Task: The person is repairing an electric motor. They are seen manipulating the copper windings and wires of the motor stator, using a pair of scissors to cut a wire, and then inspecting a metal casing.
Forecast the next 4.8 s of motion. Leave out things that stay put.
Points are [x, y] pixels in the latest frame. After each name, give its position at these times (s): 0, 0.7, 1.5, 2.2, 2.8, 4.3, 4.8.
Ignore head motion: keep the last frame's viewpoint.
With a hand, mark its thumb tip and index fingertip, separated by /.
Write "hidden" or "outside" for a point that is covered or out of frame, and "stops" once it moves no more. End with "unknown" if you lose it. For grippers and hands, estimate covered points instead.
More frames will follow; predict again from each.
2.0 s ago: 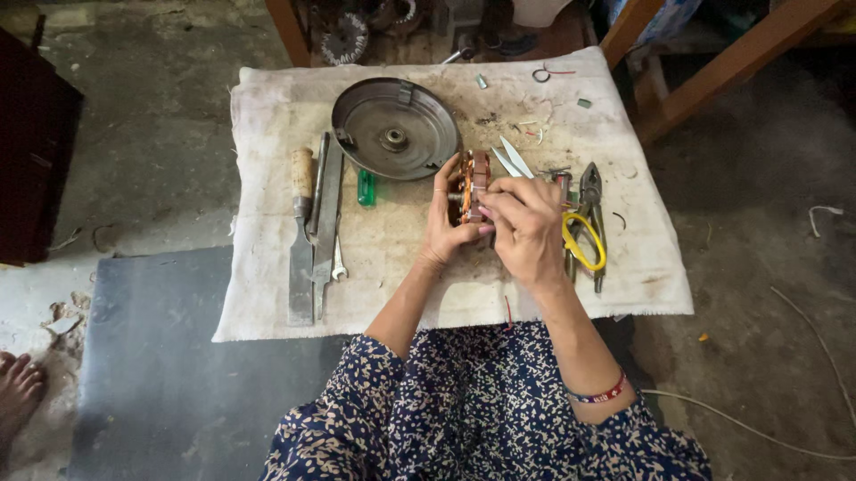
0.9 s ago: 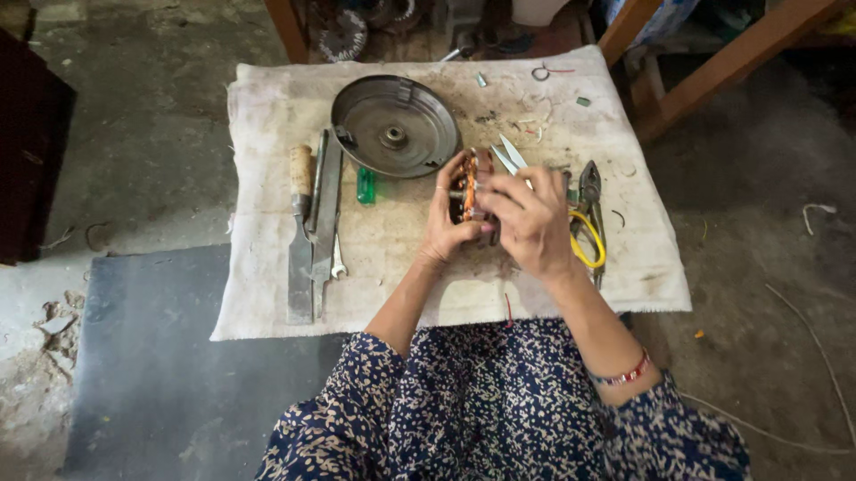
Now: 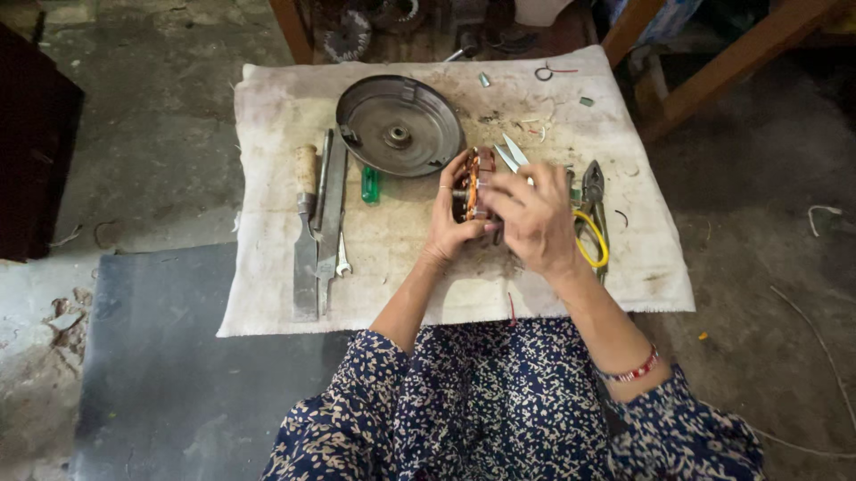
left hand: [489, 226]/[465, 153] [487, 229]/[463, 155] [494, 223]/[464, 152] [460, 217]/[459, 206] [469, 216]/[470, 202] [473, 209]/[478, 194] [471, 208]/[472, 194]
right hand: [499, 209]/[486, 196] [500, 214]/[485, 194] [497, 218]/[509, 184] [502, 222]/[503, 203] stops

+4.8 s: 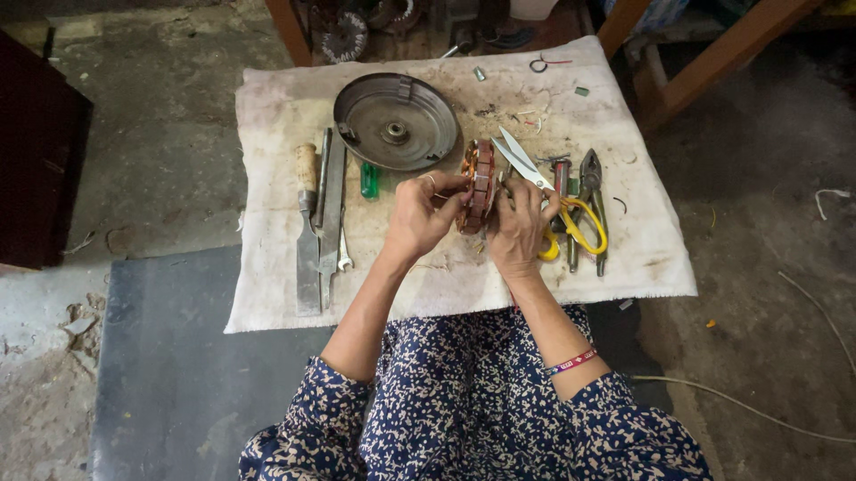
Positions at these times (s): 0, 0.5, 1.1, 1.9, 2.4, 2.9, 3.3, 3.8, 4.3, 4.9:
left hand: [465, 196]/[466, 182] [467, 195]/[467, 183] [470, 187]/[469, 178] [454, 209]/[447, 179] [461, 220]/[457, 200] [461, 209]/[464, 199] [465, 208]/[468, 198] [467, 213]/[469, 201] [464, 205]/[468, 198] [474, 190]/[468, 199]

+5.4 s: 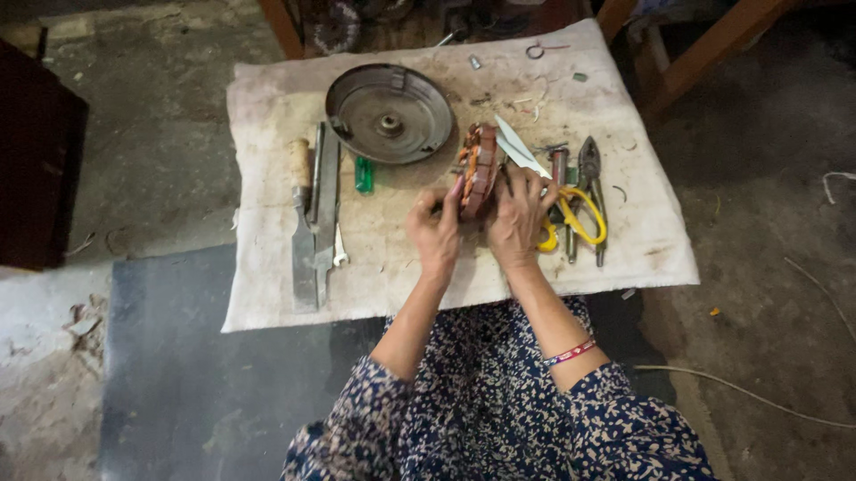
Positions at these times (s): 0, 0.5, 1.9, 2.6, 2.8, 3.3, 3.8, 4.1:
motor stator with copper windings, shaft and lead wires: [477, 170] [474, 174] [459, 164] [461, 189] stops
left hand: [454, 188]/[454, 199] [491, 240]/[441, 138] [460, 195]/[445, 151] [378, 192]/[395, 172] [381, 180]/[412, 177] [405, 178]/[413, 189] [418, 176]/[416, 175] [420, 178]/[415, 175]
right hand: [495, 197]/[499, 168] [466, 211]/[496, 174] [514, 161]/[502, 163] [467, 159]/[466, 171] [462, 166]/[462, 173] [521, 188]/[523, 183] [502, 214]/[515, 188] [487, 227]/[515, 185]

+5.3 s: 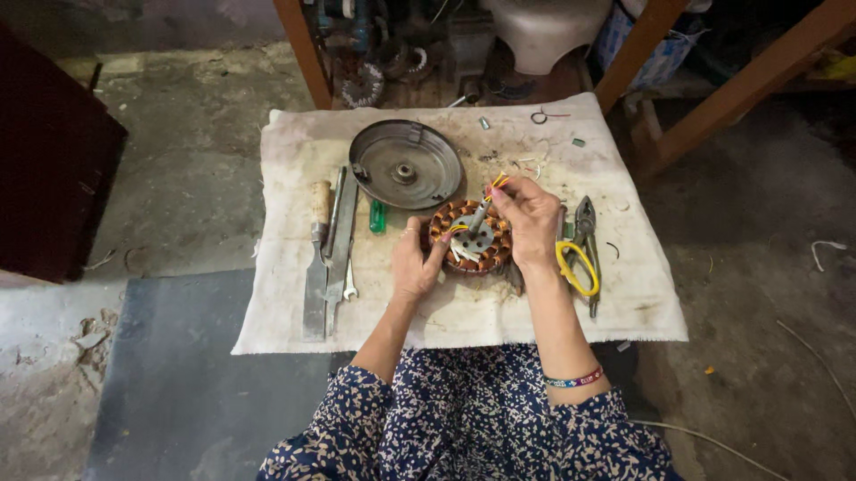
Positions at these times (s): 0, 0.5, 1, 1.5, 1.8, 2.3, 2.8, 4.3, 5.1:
right hand: [494, 193]/[495, 184] [502, 199]/[504, 192] [484, 217]/[488, 210] [475, 219]/[482, 211] [476, 222]/[484, 211] [494, 212]/[493, 191] [501, 219]/[501, 208] [536, 203]/[512, 220] [526, 200]/[529, 212]

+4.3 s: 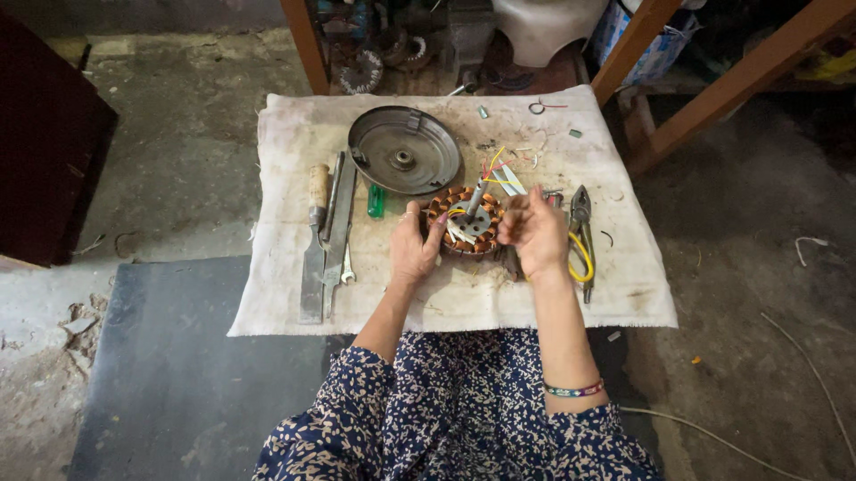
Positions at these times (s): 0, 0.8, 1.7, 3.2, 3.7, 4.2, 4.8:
left hand: [443, 216]/[428, 206] [440, 219]/[424, 210] [442, 219]/[427, 210] [488, 177]/[481, 197] [491, 183]/[485, 204] stops
right hand: [537, 189]/[512, 207] [526, 186]/[529, 199] [516, 162]/[515, 153] [498, 201]/[500, 195] [504, 198]/[497, 206] [493, 209]/[501, 199] [500, 200]/[492, 209]

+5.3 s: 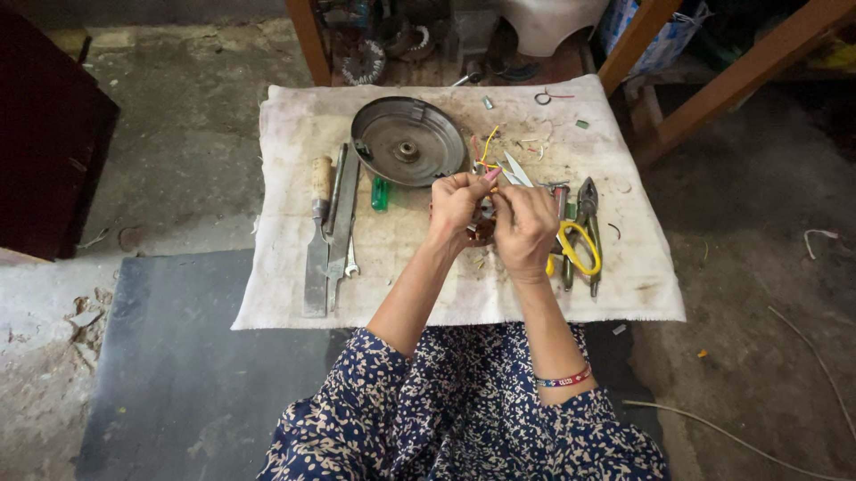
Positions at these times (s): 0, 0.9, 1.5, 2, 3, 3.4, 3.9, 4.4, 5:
left hand: [493, 176]/[489, 188] [477, 157]/[461, 144] [473, 166]/[480, 155] [479, 170]/[484, 158] [479, 172]/[485, 162] [478, 171]/[486, 161] [486, 122]/[481, 119] [495, 135]/[493, 131] [488, 135]/[488, 131]
right hand: [497, 194]/[503, 188] [550, 145]/[550, 153] [477, 166]/[490, 160] [494, 168]/[499, 169] [495, 177]/[498, 175] [507, 171]/[504, 187] [505, 109]/[504, 95] [505, 126]/[506, 124] [506, 117]/[504, 116]

